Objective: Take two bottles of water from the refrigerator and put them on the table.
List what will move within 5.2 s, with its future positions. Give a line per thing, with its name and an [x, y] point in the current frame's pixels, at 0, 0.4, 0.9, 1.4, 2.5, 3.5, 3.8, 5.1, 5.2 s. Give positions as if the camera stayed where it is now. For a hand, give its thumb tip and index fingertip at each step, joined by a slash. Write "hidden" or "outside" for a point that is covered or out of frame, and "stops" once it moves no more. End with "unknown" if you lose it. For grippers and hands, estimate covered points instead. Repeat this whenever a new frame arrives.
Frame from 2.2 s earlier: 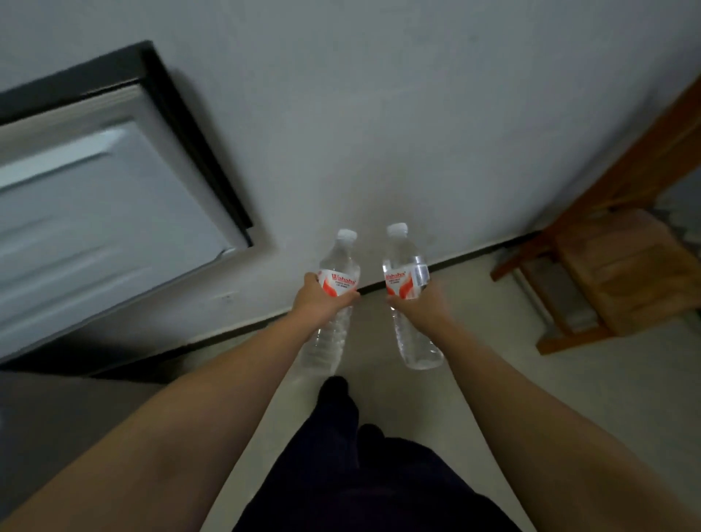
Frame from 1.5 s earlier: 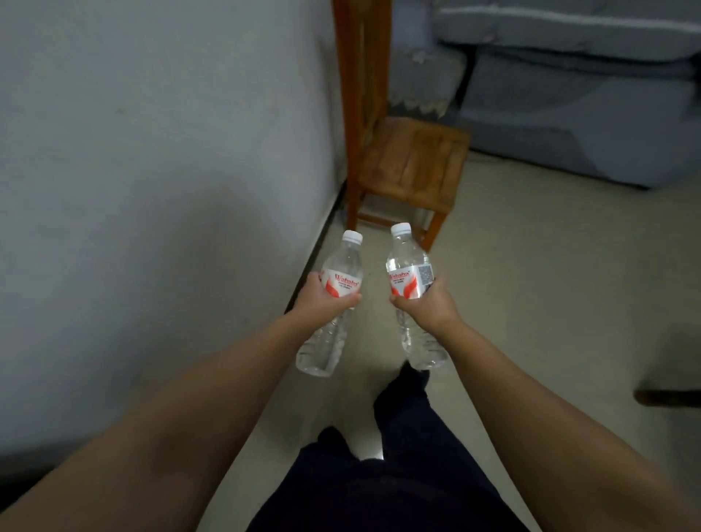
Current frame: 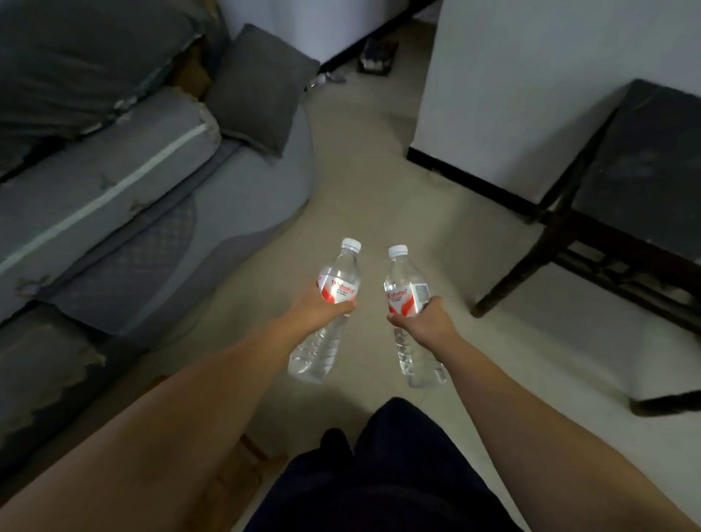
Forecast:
clear water bottle with red and white label: [328, 310] [385, 213] [465, 117] [537, 58] outside outside outside outside outside
clear water bottle with red and white label: [413, 317] [449, 230] [519, 129] [578, 70] outside outside outside outside outside
left hand: [353, 305]/[345, 296] [405, 232]/[384, 225] [471, 155]/[450, 151] [541, 108]/[529, 105] outside outside outside [619, 74]/[617, 76] [593, 65]/[590, 69]
right hand: [390, 314]/[420, 304] [427, 247]/[456, 248] [488, 166]/[514, 174] [554, 118]/[578, 135] outside outside outside [650, 99]/[651, 106] [625, 92]/[625, 98]

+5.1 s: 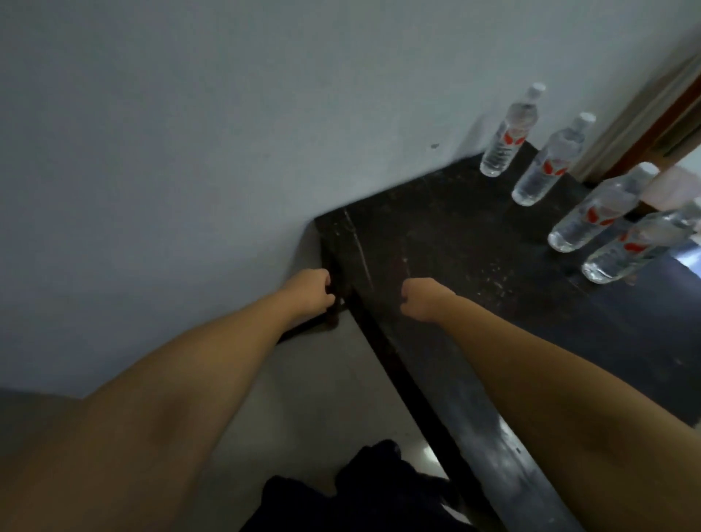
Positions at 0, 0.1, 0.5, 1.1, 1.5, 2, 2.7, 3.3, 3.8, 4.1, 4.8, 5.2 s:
left hand: [334, 296]/[326, 285] [291, 310]/[284, 299] [152, 378]/[148, 359] outside outside outside unknown
right hand: [402, 306]/[404, 299] [368, 317]/[370, 310] [236, 355]/[248, 345] [88, 443]/[91, 432] outside outside unknown

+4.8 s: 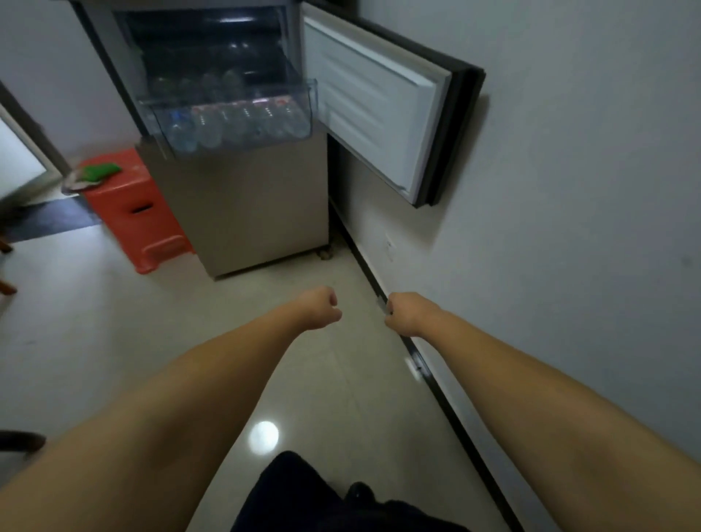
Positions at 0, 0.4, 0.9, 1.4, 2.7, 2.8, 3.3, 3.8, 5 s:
clear water bottle with red and white label: [210, 86] [210, 86] [210, 86] [210, 86] [218, 80] [224, 85] [228, 94] [226, 99] [238, 53]
clear water bottle with red and white label: [232, 82] [232, 82] [232, 82] [232, 82] [243, 82] [250, 84] [253, 93] [254, 95] [289, 77]
left hand: [340, 311]/[333, 301] [291, 231]/[286, 231] [262, 130]/[264, 133] [246, 65]/[250, 71] [226, 83]/[219, 77] [228, 89]/[219, 78] [246, 98]/[216, 76] [243, 95]/[212, 83] [242, 32]/[260, 60]
right hand: [391, 316]/[394, 312] [335, 229]/[338, 228] [288, 137]/[291, 138] [270, 60]/[271, 62] [227, 72]/[232, 75] [236, 74]/[243, 73] [237, 88]/[259, 77] [239, 76]/[250, 87] [287, 41]/[283, 65]

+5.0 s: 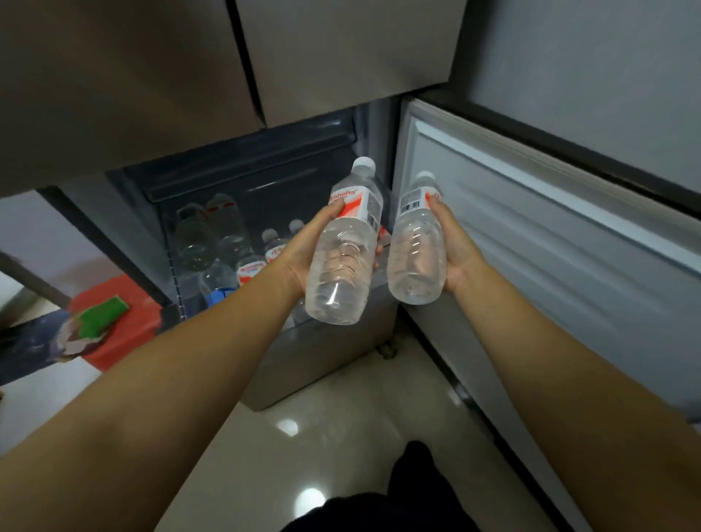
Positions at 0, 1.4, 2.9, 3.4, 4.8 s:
clear water bottle with red and white label: [347, 241] outside hidden hidden hidden
clear water bottle with red and white label: [417, 239] outside hidden hidden hidden
left hand: [354, 203]/[375, 231] outside unknown
right hand: [423, 191]/[398, 214] outside unknown

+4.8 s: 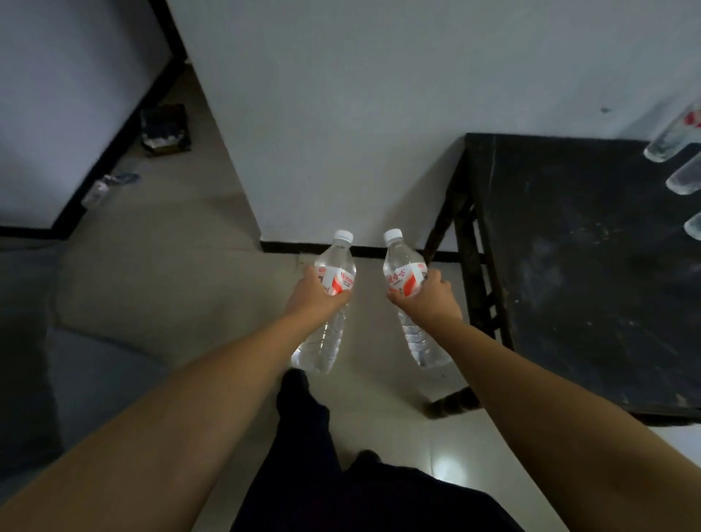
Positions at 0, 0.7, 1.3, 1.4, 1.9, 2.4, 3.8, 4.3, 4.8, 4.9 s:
clear water bottle with red and white label: [328, 302] [410, 152] [532, 126] [549, 122] [629, 103] [657, 100] [646, 110] [646, 110] hidden hidden
clear water bottle with red and white label: [413, 298] [469, 196] [589, 168] [609, 163] [672, 135] [680, 131] [673, 139] [673, 139] hidden hidden
left hand: [352, 291]/[322, 271] [431, 151]/[417, 135] [553, 132]/[541, 115] [568, 128]/[558, 111] [639, 114]/[636, 98] [665, 113]/[661, 99] [524, 153]/[520, 156] [436, 154]/[432, 155] [296, 179]/[293, 184] [278, 189]/[274, 193]
right hand: [387, 292]/[425, 273] [456, 184]/[493, 195] [576, 157]/[614, 172] [594, 154]/[632, 167] [652, 135]/[695, 147] [658, 133]/[699, 143] [547, 179]/[551, 183] [479, 175]/[481, 178] [352, 179]/[356, 182] [333, 178]/[336, 181]

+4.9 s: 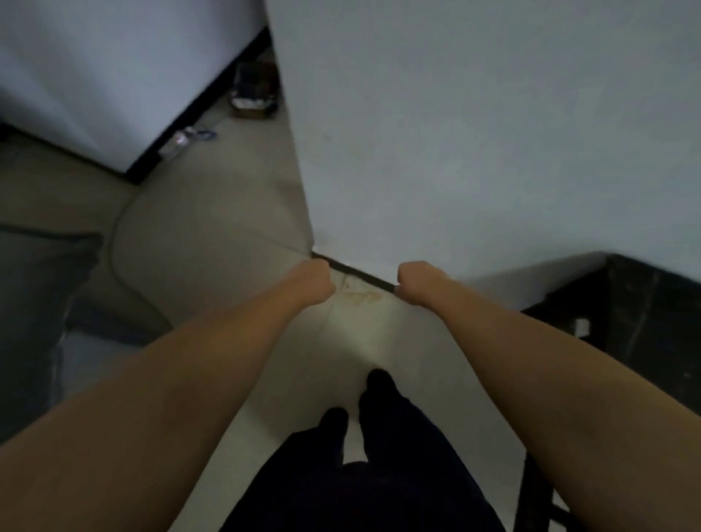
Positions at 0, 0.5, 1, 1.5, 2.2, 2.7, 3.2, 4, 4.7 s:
left hand: [326, 285]/[321, 283] [262, 329]/[252, 326] outside outside outside unknown
right hand: [400, 286]/[404, 284] [305, 293]/[310, 294] [171, 487]/[171, 468] outside outside unknown

